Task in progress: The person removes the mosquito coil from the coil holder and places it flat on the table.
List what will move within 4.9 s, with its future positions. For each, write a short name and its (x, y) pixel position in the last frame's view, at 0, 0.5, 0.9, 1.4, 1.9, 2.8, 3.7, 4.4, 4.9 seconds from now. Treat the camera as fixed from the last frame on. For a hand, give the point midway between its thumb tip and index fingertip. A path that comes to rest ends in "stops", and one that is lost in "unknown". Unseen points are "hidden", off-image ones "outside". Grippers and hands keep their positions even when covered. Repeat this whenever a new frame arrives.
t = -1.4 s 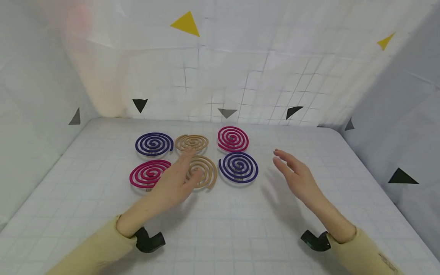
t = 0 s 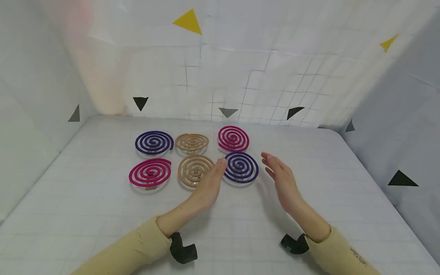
purple mosquito coil: (240, 167) (240, 167) (240, 167) (241, 166) (241, 167) (242, 164) (250, 158) (258, 153) (264, 148)
left hand: (229, 160) (227, 160) (227, 159) (228, 161) (228, 159) (229, 159) (238, 153) (247, 144) unknown
right hand: (270, 155) (266, 159) (265, 160) (265, 161) (265, 160) (266, 158) (275, 154) (283, 148) (289, 141)

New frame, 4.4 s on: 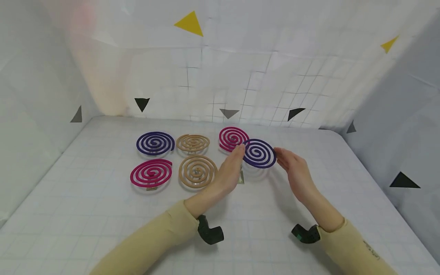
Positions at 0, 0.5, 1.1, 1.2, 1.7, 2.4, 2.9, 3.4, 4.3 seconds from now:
purple mosquito coil: (258, 154) (265, 149) (272, 146) (273, 145) (278, 142) stops
right hand: (284, 148) (289, 142) (297, 138) (299, 138) (304, 135) stops

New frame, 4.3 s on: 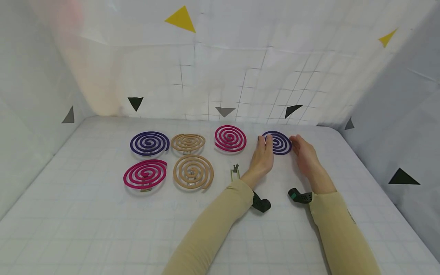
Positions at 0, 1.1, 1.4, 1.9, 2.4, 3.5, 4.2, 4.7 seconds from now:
left hand: (270, 135) (278, 134) (269, 132) (247, 126) (224, 119) (217, 121) (219, 123) unknown

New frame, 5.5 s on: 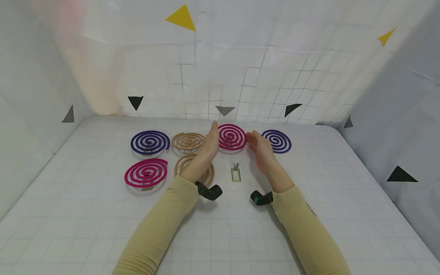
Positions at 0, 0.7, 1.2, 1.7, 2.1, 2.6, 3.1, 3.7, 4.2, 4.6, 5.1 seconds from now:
pink mosquito coil: (231, 137) (231, 136) (232, 135) (233, 134) (235, 135) (236, 133) (238, 133) (246, 137) (258, 144) (264, 146) (274, 153)
right hand: (255, 133) (255, 131) (256, 130) (258, 129) (260, 128) (261, 127) (262, 126) (275, 129) (286, 135) (292, 138) (302, 143)

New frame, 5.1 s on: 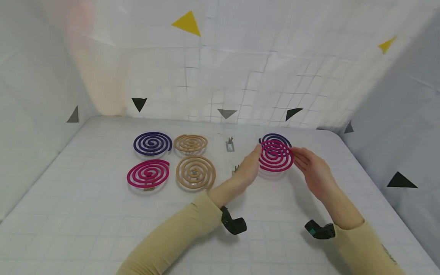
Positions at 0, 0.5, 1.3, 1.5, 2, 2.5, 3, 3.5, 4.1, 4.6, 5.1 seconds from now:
pink mosquito coil: (275, 156) (284, 159) (287, 168) (288, 169) (289, 170) (288, 171) (287, 171) stops
left hand: (265, 144) (276, 147) (283, 157) (284, 159) (286, 160) (284, 161) (284, 160) (282, 160) (282, 157) (280, 155) (280, 154)
right hand: (303, 146) (311, 149) (311, 156) stops

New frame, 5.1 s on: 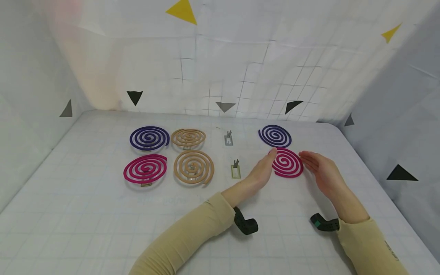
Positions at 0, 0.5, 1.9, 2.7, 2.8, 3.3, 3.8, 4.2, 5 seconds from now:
left hand: (280, 149) (279, 148) (198, 155) (181, 153) (180, 153) (182, 155) stops
right hand: (310, 150) (313, 147) (270, 149) (231, 149) (230, 151) (224, 159) (222, 161) stops

